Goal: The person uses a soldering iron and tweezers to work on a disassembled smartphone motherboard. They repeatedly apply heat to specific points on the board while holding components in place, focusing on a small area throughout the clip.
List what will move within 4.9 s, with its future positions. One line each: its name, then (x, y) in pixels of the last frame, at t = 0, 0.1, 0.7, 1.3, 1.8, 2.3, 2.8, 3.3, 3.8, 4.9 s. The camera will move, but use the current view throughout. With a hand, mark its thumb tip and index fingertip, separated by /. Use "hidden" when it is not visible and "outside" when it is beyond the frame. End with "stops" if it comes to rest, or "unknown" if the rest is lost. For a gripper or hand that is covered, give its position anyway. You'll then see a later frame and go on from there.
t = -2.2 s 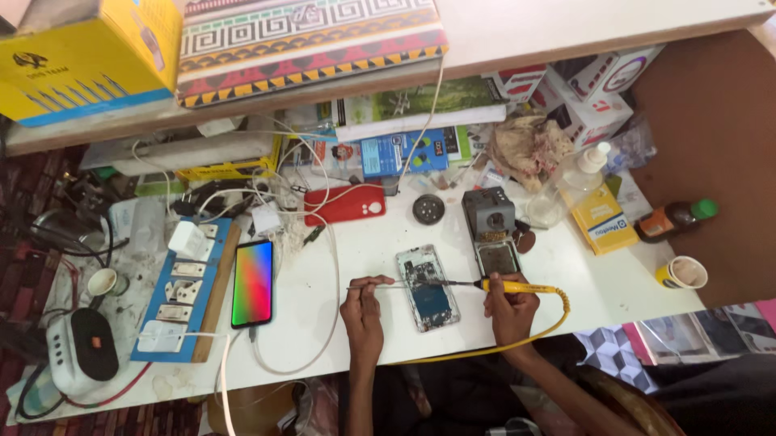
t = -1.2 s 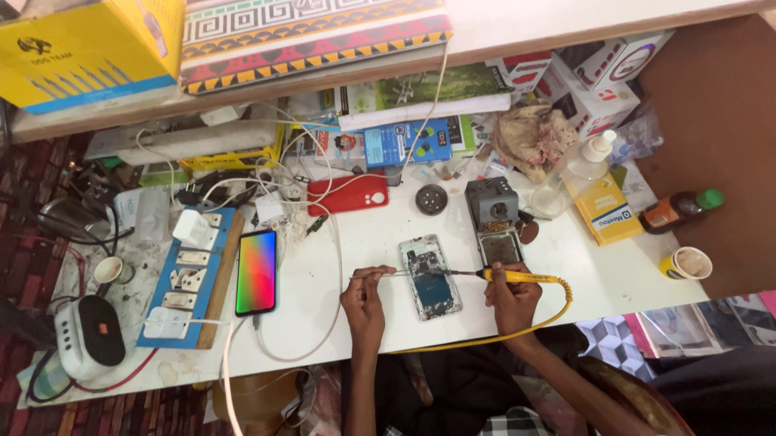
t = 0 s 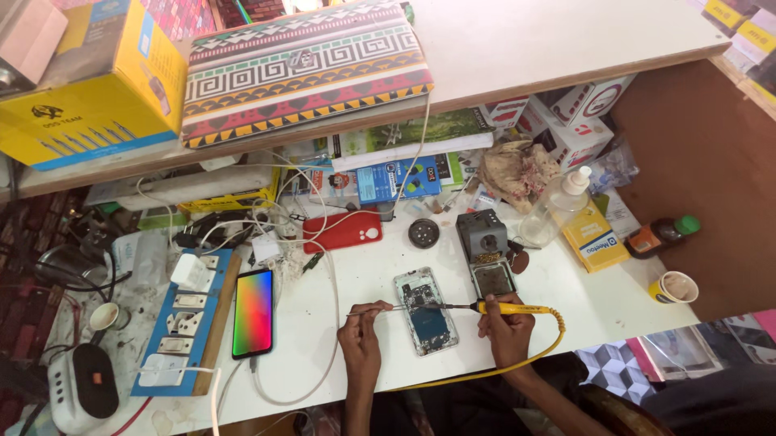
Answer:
left hand: (369, 309)/(382, 308) (369, 309)/(381, 309) (368, 306)/(355, 292) (380, 307)/(366, 290) (373, 303)/(353, 283) (383, 306)/(373, 285) (372, 310)/(368, 294) (372, 309)/(362, 297) (368, 309)/(358, 295) (373, 311)/(367, 311)

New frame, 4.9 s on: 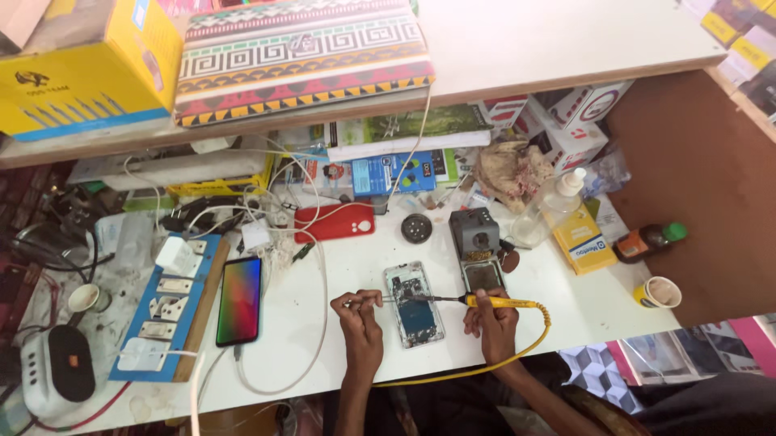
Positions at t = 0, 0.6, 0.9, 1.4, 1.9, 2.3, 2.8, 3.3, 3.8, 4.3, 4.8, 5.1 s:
metal tweezers: (369, 303) (374, 299) (373, 303) (374, 301) (372, 296) (369, 298) (369, 299) (365, 301) (366, 303) (363, 304) (357, 304) (372, 274)
left hand: (367, 300)/(360, 300) (366, 302)/(348, 275) (369, 304)/(351, 278) (369, 302)/(360, 284) (367, 296)/(357, 279) (365, 300)/(356, 287) (366, 300)/(357, 291) (364, 303)/(356, 297) (364, 302)/(354, 297) (362, 302)/(352, 299) (350, 298)/(336, 286) (384, 271)/(378, 261)
right hand: (480, 292)/(477, 302) (483, 291)/(478, 301) (482, 294)/(479, 304) (481, 294)/(479, 303) (482, 291)/(478, 303) (480, 291)/(475, 303) (482, 292)/(476, 303) (481, 294)/(475, 305) (485, 294)/(478, 301) (483, 295)/(479, 305) (485, 293)/(479, 302) (502, 289)/(492, 293)

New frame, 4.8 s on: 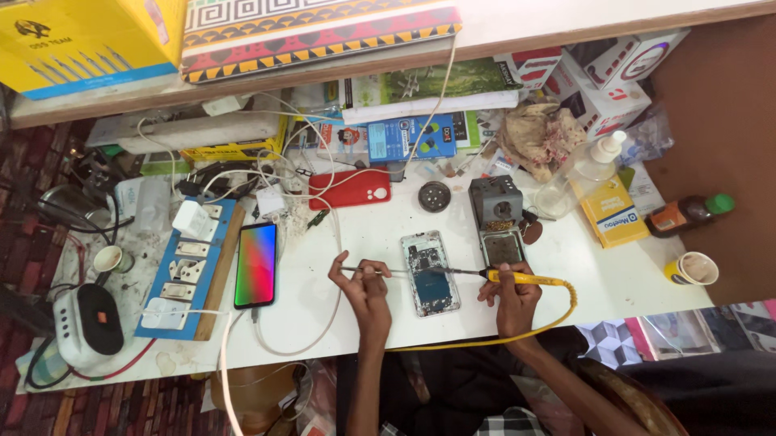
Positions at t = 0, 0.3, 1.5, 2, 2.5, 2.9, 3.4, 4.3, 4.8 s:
yellow soldering iron: (495, 275) (508, 267) (511, 265) (512, 267) (506, 275) (504, 282) (496, 279) stops
metal tweezers: (373, 271) (390, 242) (389, 278) (378, 273) (351, 262) (357, 269) (364, 275) (377, 278) (375, 284)
left hand: (367, 265)/(353, 253) (402, 239)/(396, 230) (422, 301)/(392, 266) (415, 295)/(379, 268) (359, 247)/(368, 250) (349, 260)/(351, 253) (360, 273)/(361, 263) (377, 279)/(385, 267) (382, 282)/(389, 277)
right hand: (505, 265)/(499, 274) (524, 261)/(513, 265) (526, 259)/(513, 264) (528, 261)/(514, 267) (522, 264)/(509, 273) (517, 269)/(511, 280) (504, 267)/(497, 277) stops

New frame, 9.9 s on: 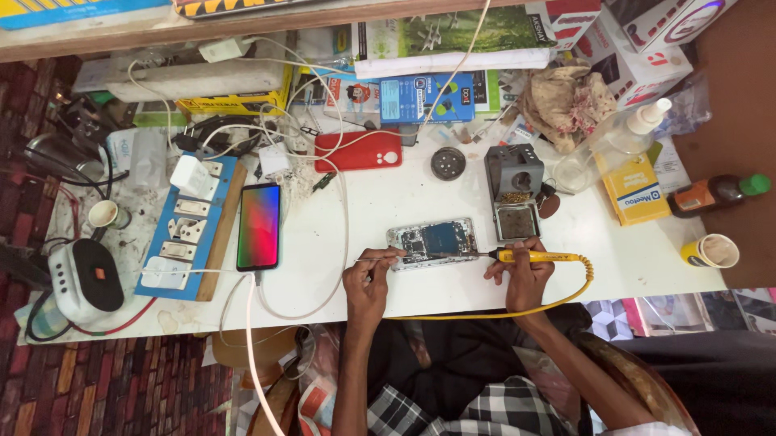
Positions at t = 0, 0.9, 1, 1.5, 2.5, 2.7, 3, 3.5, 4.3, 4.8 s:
metal tweezers: (381, 258) (379, 258) (381, 259) (380, 257) (380, 256) (379, 259) (368, 248) (397, 209) (407, 270) (397, 242)
left hand: (387, 257)/(396, 255) (386, 258)/(395, 258) (385, 257)/(393, 261) (385, 258)/(396, 254) (387, 258)/(397, 254) (386, 257)/(396, 255) (379, 246)/(382, 242) (420, 233)/(399, 209) (417, 265)/(410, 260) (399, 240)/(406, 227)

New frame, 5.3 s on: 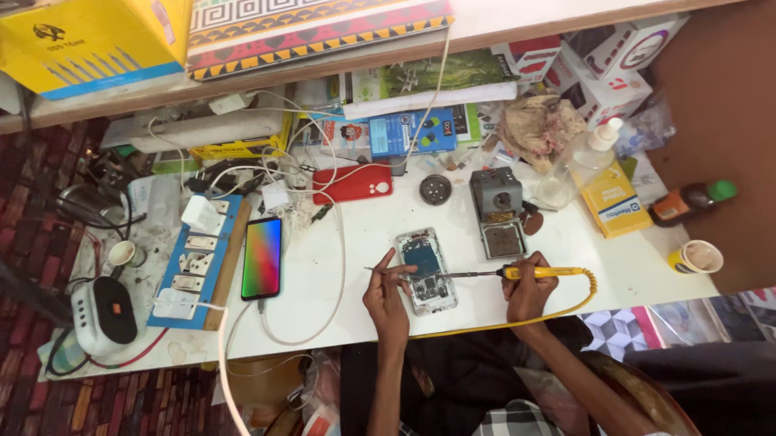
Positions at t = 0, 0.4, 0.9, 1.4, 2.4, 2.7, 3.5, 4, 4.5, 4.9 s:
metal tweezers: (387, 272) (389, 275) (397, 281) stops
left hand: (393, 271)/(396, 252) (392, 275)/(403, 280) (399, 278)/(418, 282) stops
right hand: (525, 256)/(520, 272) (519, 255)/(520, 271) (522, 256)/(521, 271) (530, 263)/(533, 274) (525, 264)/(528, 278) (526, 260)/(526, 275) (526, 261)/(526, 276) (526, 265)/(528, 279) stops

